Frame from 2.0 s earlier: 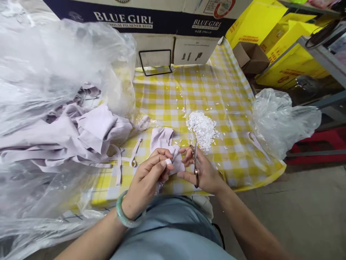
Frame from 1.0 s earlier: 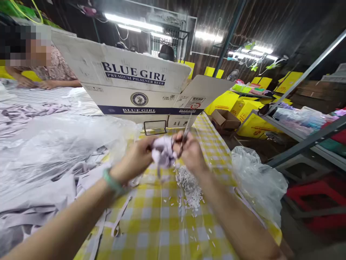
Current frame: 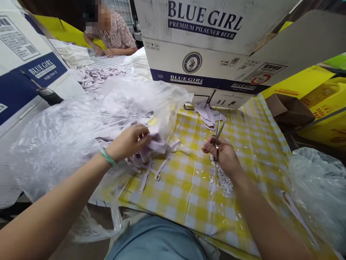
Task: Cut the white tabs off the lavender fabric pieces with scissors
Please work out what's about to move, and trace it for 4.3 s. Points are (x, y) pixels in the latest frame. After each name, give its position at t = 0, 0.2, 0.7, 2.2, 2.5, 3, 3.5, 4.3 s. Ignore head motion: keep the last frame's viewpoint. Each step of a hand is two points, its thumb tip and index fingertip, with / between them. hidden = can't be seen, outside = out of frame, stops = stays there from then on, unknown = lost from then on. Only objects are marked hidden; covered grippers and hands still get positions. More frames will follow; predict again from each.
metal scissors: (216, 139) (206, 142) (208, 179) (186, 158) (177, 166) (188, 190) (191, 194) (196, 194)
lavender fabric piece: (151, 144) (158, 126) (167, 153) (175, 181) (172, 189) (185, 185) (189, 183) (196, 185)
left hand: (151, 136)/(148, 138) (154, 110)/(153, 114) (153, 125)/(155, 124) (161, 184)/(164, 194) (168, 173)/(175, 183) (180, 178)/(184, 190) (181, 185)/(187, 193) (190, 185)/(195, 196)
right hand: (204, 142)/(208, 143) (187, 154)/(199, 145) (191, 184)/(200, 181) (172, 165)/(180, 161) (162, 176)/(169, 172) (175, 203)/(192, 199) (177, 206)/(197, 210) (183, 203)/(202, 211)

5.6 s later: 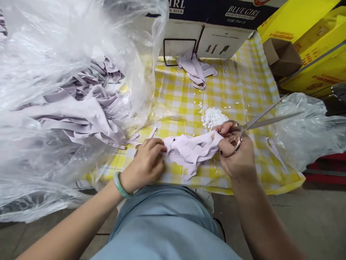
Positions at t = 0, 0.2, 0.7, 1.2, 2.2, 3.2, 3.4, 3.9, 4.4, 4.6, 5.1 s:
metal scissors: (244, 128) (261, 74) (185, 89) (170, 125) (186, 159) (203, 158) (213, 159) (179, 150) (184, 113) (190, 117) (202, 77)
lavender fabric piece: (190, 150) (194, 128) (166, 125) (159, 123) (165, 133) (169, 134) (174, 134) (167, 134) (170, 125) (171, 133) (175, 108)
left hand: (162, 157)/(168, 150) (174, 158)/(178, 158) (159, 156)/(159, 153) (154, 153)/(157, 160) (177, 146)/(180, 164) (202, 148)/(201, 162) (219, 146)/(216, 160) (168, 158)/(171, 147) (175, 133)/(176, 124) (171, 132)/(167, 126) (159, 128)/(163, 124)
right hand: (211, 133)/(222, 133) (220, 77)/(217, 94) (176, 103)/(183, 97) (162, 140)/(166, 133) (172, 175)/(193, 172) (193, 166)/(212, 173) (205, 163)/(220, 174) (181, 161)/(184, 151) (171, 125)/(181, 117) (171, 129)/(177, 121) (182, 81)/(190, 72)

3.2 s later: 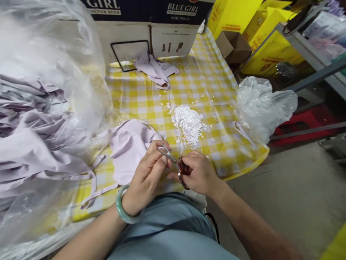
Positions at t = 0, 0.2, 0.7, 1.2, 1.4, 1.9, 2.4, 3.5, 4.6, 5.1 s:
metal scissors: (177, 162) (189, 158) (152, 160) (140, 123) (146, 127) (144, 82) outside (48, 146) (99, 147) (99, 133)
lavender fabric piece: (134, 148) (135, 147) (141, 146) (142, 138) (147, 144) (146, 121) (151, 62) (150, 67) stops
lavender fabric piece: hidden hidden outside outside outside outside outside (16, 164) (68, 152) (63, 158)
left hand: (167, 155)/(171, 170) (185, 148)/(186, 162) (141, 173)/(142, 159) (133, 149)/(130, 139) (132, 146)/(128, 141) (116, 146)/(122, 140) (122, 161)/(128, 159) (47, 188)/(39, 191) (75, 182)/(85, 183) (70, 205)/(92, 205)
right hand: (167, 175)/(188, 175) (181, 166)/(197, 172) (157, 171)/(156, 160) (128, 140)/(139, 128) (125, 146)/(134, 134) (123, 90)/(130, 79) (129, 16)/(143, 15) (44, 155)/(48, 146) (86, 167)/(83, 153) (78, 171)/(95, 152)

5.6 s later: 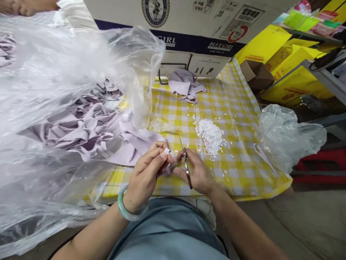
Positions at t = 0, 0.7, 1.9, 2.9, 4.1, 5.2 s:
metal scissors: (185, 158) (198, 170) (206, 169) (199, 152) (162, 161) (199, 167)
lavender fabric piece: (136, 143) (158, 142) (170, 141) (158, 157) (163, 150) (176, 146)
left hand: (167, 153)/(174, 164) (187, 157)/(192, 170) (207, 158)/(207, 171) (129, 166)/(129, 172) (158, 147)/(164, 156) (195, 157)/(200, 165)
right hand: (168, 173)/(176, 163) (187, 182)/(202, 181) (197, 175)/(213, 182) (182, 159)/(186, 153) (148, 161)/(153, 158) (189, 178)/(205, 179)

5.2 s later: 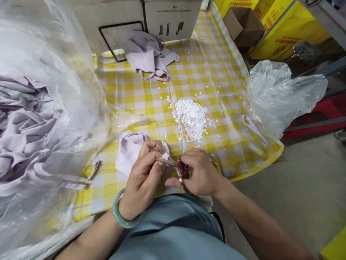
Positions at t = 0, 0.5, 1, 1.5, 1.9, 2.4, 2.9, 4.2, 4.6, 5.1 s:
metal scissors: (176, 164) (183, 161) (206, 157) (142, 147) outside (8, 170) (196, 149) (98, 126) (82, 106) (157, 159)
lavender fabric piece: (134, 150) (134, 152) (137, 152) (148, 145) (140, 38) (145, 53) stops
lavender fabric piece: hidden hidden hidden hidden hidden outside (72, 147) (85, 171) (96, 175) (137, 157)
left hand: (162, 159)/(170, 167) (173, 157)/(179, 167) (177, 155)/(180, 166) (133, 144)/(136, 132) (118, 110)/(122, 103) (86, 210)/(87, 217) (85, 165)/(104, 153) (86, 202)/(103, 192) (68, 204)/(93, 203) (122, 164)/(132, 179)
right hand: (163, 184)/(185, 176) (172, 174)/(193, 174) (189, 164)/(199, 162) (146, 151)/(139, 145) (115, 17)/(130, 9) (22, 180)/(33, 171) (167, 168)/(185, 163) (86, 154)/(89, 147) (60, 145)/(73, 134) (138, 180)/(156, 168)

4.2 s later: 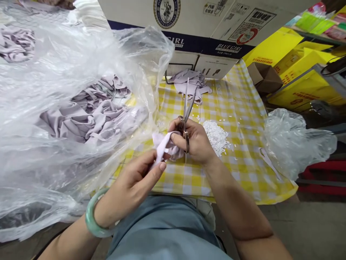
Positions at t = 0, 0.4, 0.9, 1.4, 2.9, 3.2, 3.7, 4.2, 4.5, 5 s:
metal scissors: (184, 123) (181, 111) (192, 157) (194, 168) (226, 166) (223, 158) (197, 150) (194, 142) (189, 143) (192, 136)
lavender fabric piece: (167, 145) (174, 148) (185, 149) (193, 148) (191, 147) (186, 154) (176, 167) (176, 166) (174, 170) (171, 166)
left hand: (164, 163)/(166, 163) (159, 159)/(167, 165) (175, 150)/(178, 164) (187, 157)/(187, 170) (209, 160)/(208, 173) (178, 174)/(172, 183) (156, 147)/(163, 145) (168, 140)/(171, 147) (178, 146)/(179, 147) (171, 155)/(169, 160)
right hand: (172, 135)/(174, 132) (164, 127)/(167, 123) (177, 168)/(188, 165) (183, 181)/(199, 179) (214, 165)/(219, 173) (209, 159)/(212, 160) (196, 152)/(196, 150) (184, 149)/(189, 146) (182, 151)/(182, 147) (181, 143)/(185, 139)

